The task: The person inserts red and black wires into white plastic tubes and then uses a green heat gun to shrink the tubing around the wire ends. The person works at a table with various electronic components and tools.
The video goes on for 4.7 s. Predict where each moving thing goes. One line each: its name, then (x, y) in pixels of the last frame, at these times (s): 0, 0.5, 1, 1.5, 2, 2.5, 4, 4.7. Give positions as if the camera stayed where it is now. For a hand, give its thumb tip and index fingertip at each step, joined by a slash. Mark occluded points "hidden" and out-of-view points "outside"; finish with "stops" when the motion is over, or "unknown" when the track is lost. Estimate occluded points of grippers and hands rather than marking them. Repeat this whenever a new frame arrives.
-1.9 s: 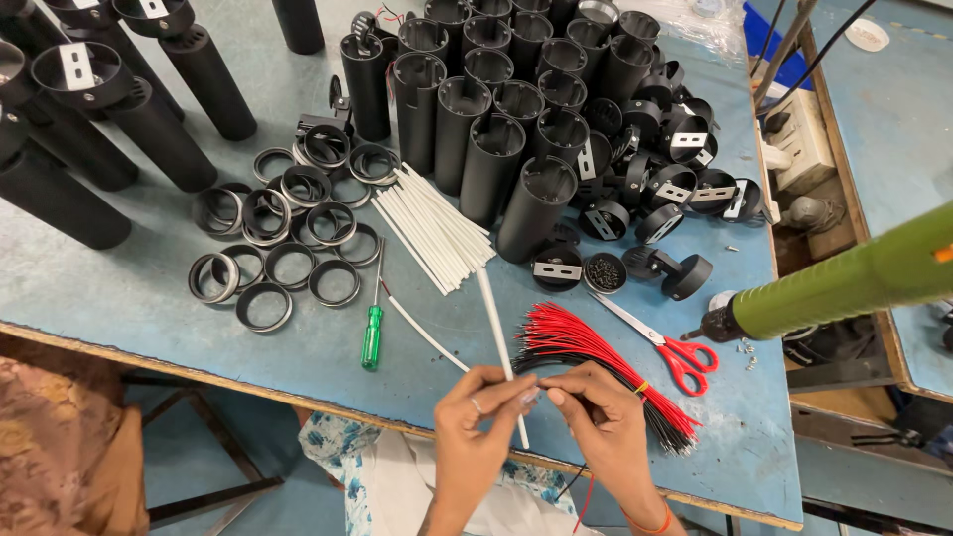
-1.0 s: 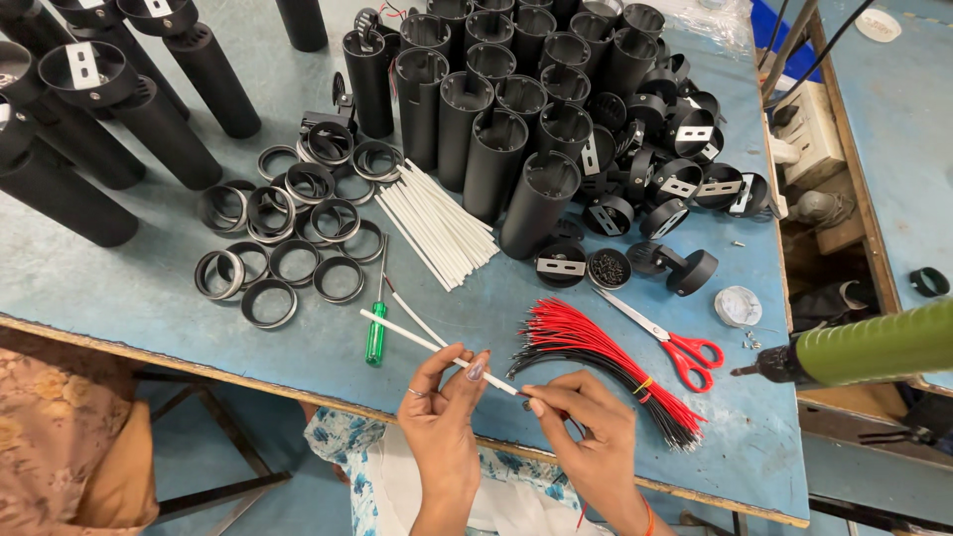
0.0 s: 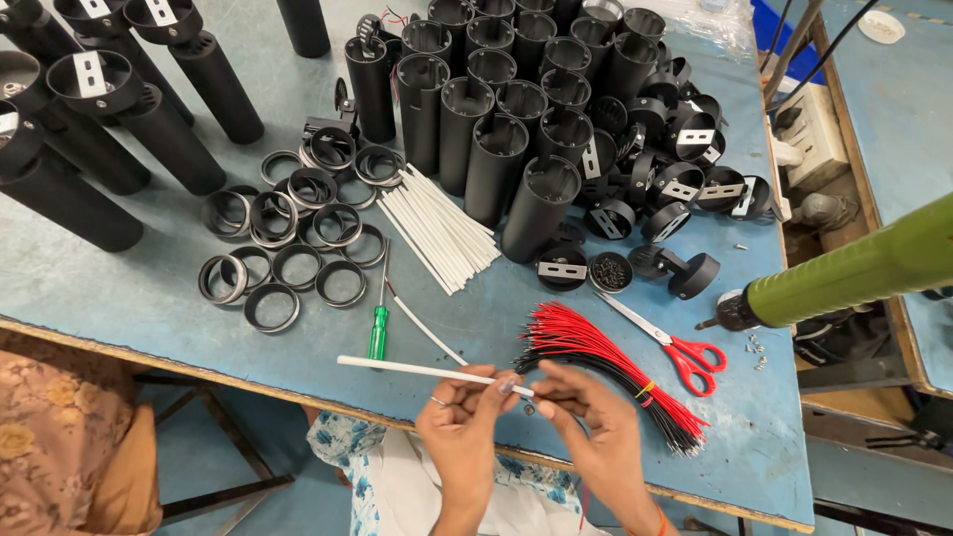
white plastic tube: (435, 372) (433, 368) (439, 367) (418, 367) (417, 369) (443, 367) (418, 361) (425, 358)
red and black wire pair: (575, 420) (554, 410) (554, 442) (541, 399) (530, 399) (536, 398) (516, 391) (519, 395)
left hand: (501, 380)/(491, 365) (497, 377)/(485, 365) (503, 377)/(491, 365) (484, 371)/(473, 359) (481, 375)/(470, 363) (504, 373)/(496, 363) (481, 364)/(472, 356) (438, 355)/(446, 343)
right hand: (543, 408)/(546, 365) (540, 414)/(550, 365) (537, 402)/(536, 396) (532, 408)/(530, 384) (536, 407)/(526, 390) (537, 407)/(531, 386) stops

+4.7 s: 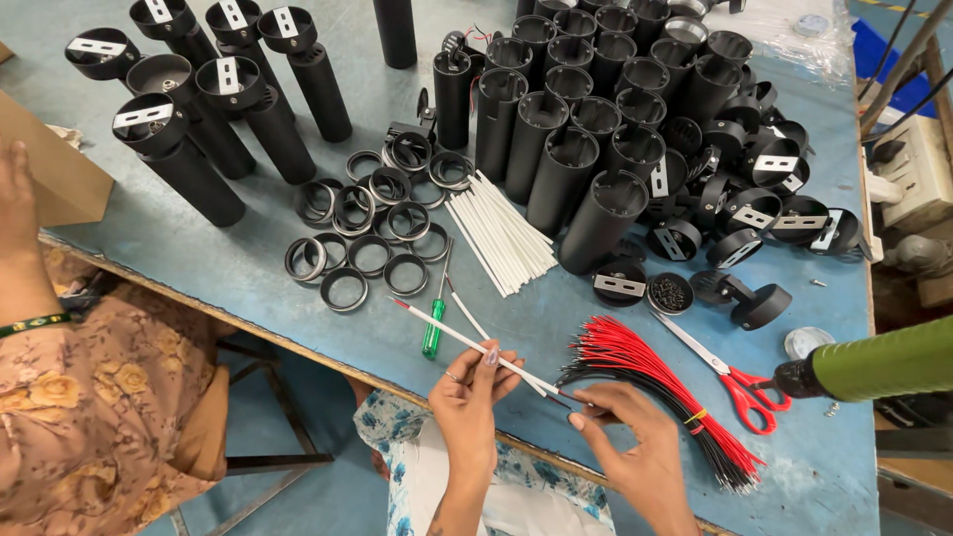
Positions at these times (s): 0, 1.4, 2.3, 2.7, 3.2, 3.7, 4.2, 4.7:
red and black wire pair: (567, 399) (527, 417) stops
green-handled screwdriver: (438, 308) (426, 298) (412, 300) stops
left hand: (490, 352)/(498, 341) (415, 335)/(420, 316) (493, 276)/(485, 269) (500, 267)/(462, 239) (506, 259)/(482, 239) (574, 365)/(574, 359) (581, 374)/(584, 365) (626, 398)/(619, 370)
right hand: (579, 421)/(580, 396) (580, 406)/(581, 394) (651, 395)/(659, 382) (627, 385)/(630, 367) (629, 377)/(632, 370) (630, 377)/(633, 365) (624, 381)/(623, 371) (642, 380)/(643, 369)

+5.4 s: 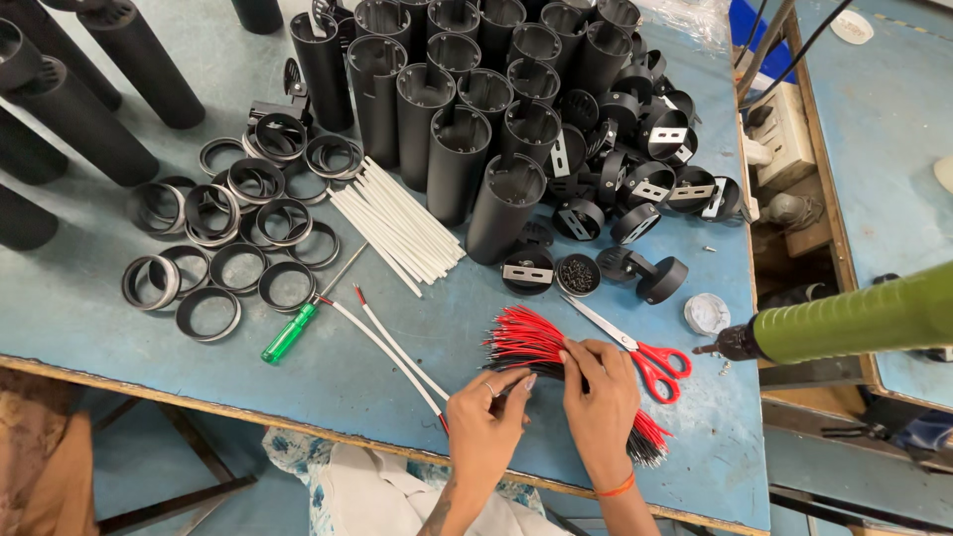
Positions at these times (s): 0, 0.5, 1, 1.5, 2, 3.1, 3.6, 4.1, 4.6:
white plastic tube: hidden hidden hidden hidden hidden hidden (398, 266) (373, 250) (389, 330)
red and black wire pair: hidden hidden (564, 368) (559, 359) (443, 362) (524, 412) (570, 405) (567, 401) (522, 430)
left hand: (531, 383)/(530, 372) (554, 394)/(549, 385) (564, 374)/(562, 346) (531, 348)/(537, 339) (384, 346)/(392, 338) (475, 382)/(474, 361) (416, 270)/(403, 293) (420, 296)/(421, 300) (427, 358)/(427, 344)
right hand: (564, 353)/(567, 340) (582, 357)/(584, 347) (572, 371)/(571, 357) (559, 375)/(563, 344) (577, 373)/(570, 352) (507, 406)/(503, 381) (552, 395)/(550, 380) (547, 391)/(548, 370) (501, 417)/(503, 404)

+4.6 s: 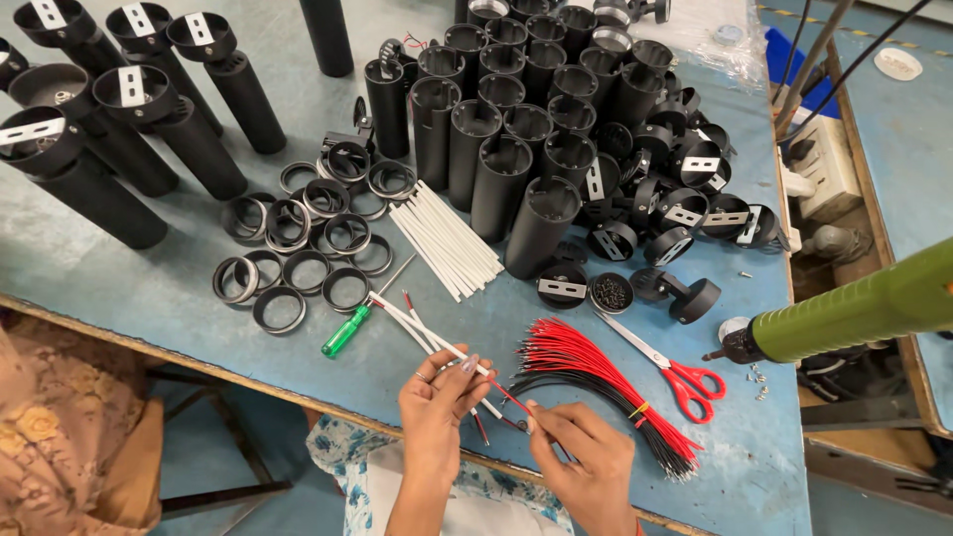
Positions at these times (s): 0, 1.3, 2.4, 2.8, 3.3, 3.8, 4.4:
white plastic tube: (432, 335) (429, 341) (419, 342) (411, 343) (446, 344) (412, 340) (437, 343)
red and black wire pair: (554, 435) (541, 433) (540, 419) (524, 414) (532, 416) (507, 400) (516, 413)
left hand: (466, 363)/(466, 352) (471, 372)/(469, 358) (477, 378)/(469, 361) (472, 379)/(463, 360) (500, 388)/(494, 368) (472, 374)/(464, 354) (492, 386)/(484, 366)
right hand: (534, 422)/(536, 408) (527, 422)/(526, 405) (529, 425)/(528, 409) (530, 430)/(528, 415) (529, 428)/(530, 423) (519, 444)/(521, 411) (517, 443)/(524, 399)

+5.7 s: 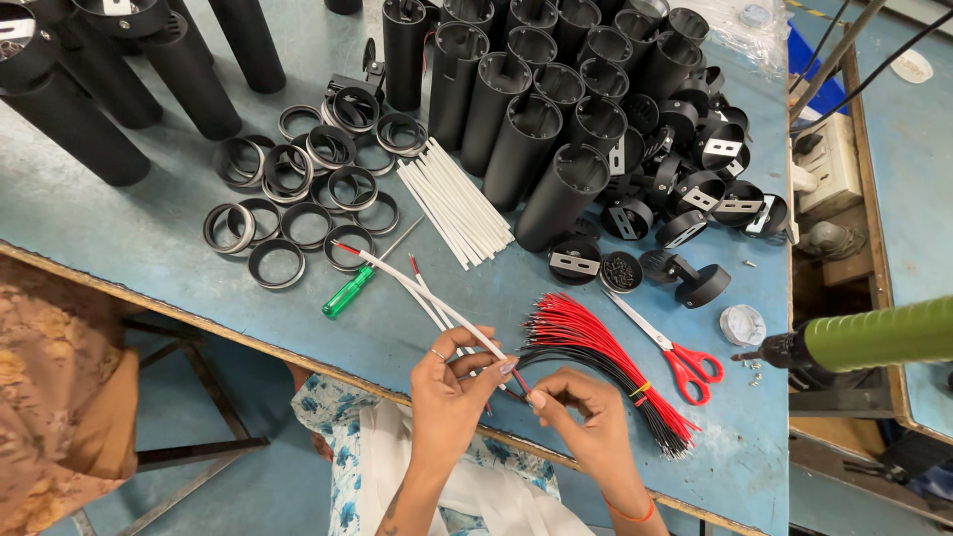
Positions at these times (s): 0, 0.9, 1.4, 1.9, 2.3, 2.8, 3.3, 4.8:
white plastic tube: (439, 305) (451, 308) (437, 323) (455, 337) (447, 322) stops
red and black wire pair: (521, 381) (519, 388) (519, 389) (508, 400) (498, 402) stops
left hand: (505, 366)/(491, 336) (509, 373)/(497, 339) (467, 338)/(476, 324) (461, 343)/(460, 346) (435, 329)/(425, 335) (519, 348)/(520, 337) (555, 337)/(556, 332) (554, 367)/(567, 360)
right hand: (535, 397)/(534, 404) (526, 408)/(533, 396) (531, 401)/(532, 397) (520, 412)/(523, 407) (550, 394)/(553, 386) (602, 367)/(610, 354) stops

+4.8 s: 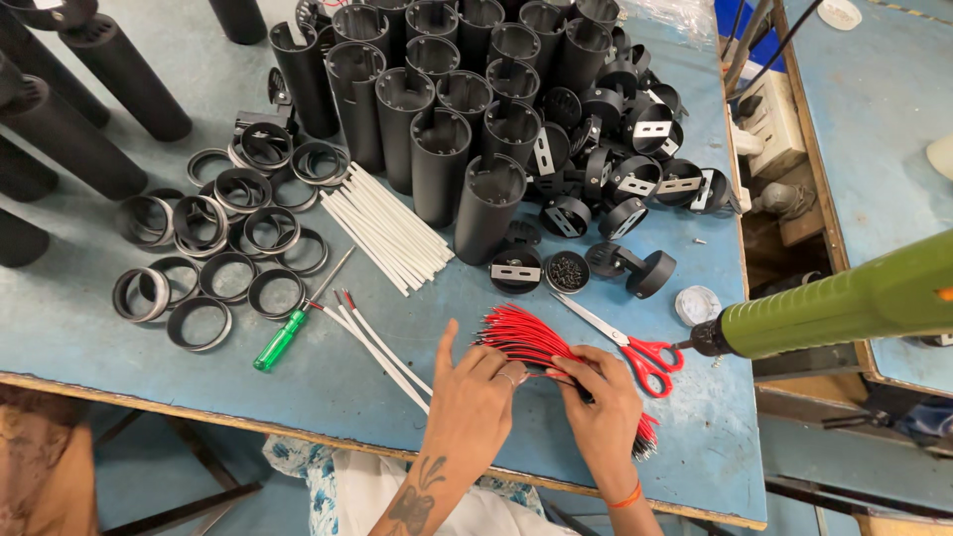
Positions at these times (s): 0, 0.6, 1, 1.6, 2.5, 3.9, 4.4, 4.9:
white plastic tube: hidden hidden hidden (385, 245) (411, 296) (396, 332) (411, 333) (393, 330)
red and black wire pair: (545, 375) (429, 350) (514, 439) (564, 405) (548, 409) (490, 435) (483, 445) (488, 444)
left hand: (507, 385)/(519, 376) (350, 390)/(361, 373) (454, 437)/(464, 425) (414, 251)/(387, 263) (420, 327)/(407, 312) (420, 368)/(409, 336) (433, 372)/(422, 338) (415, 370)/(403, 335)
right hand: (555, 375)/(562, 356) (545, 397)/(566, 348) (513, 435)/(497, 409) (561, 411)/(552, 397) (535, 407)/(533, 387) (481, 433)/(470, 413) (471, 443)/(463, 421) (477, 445)/(465, 420)

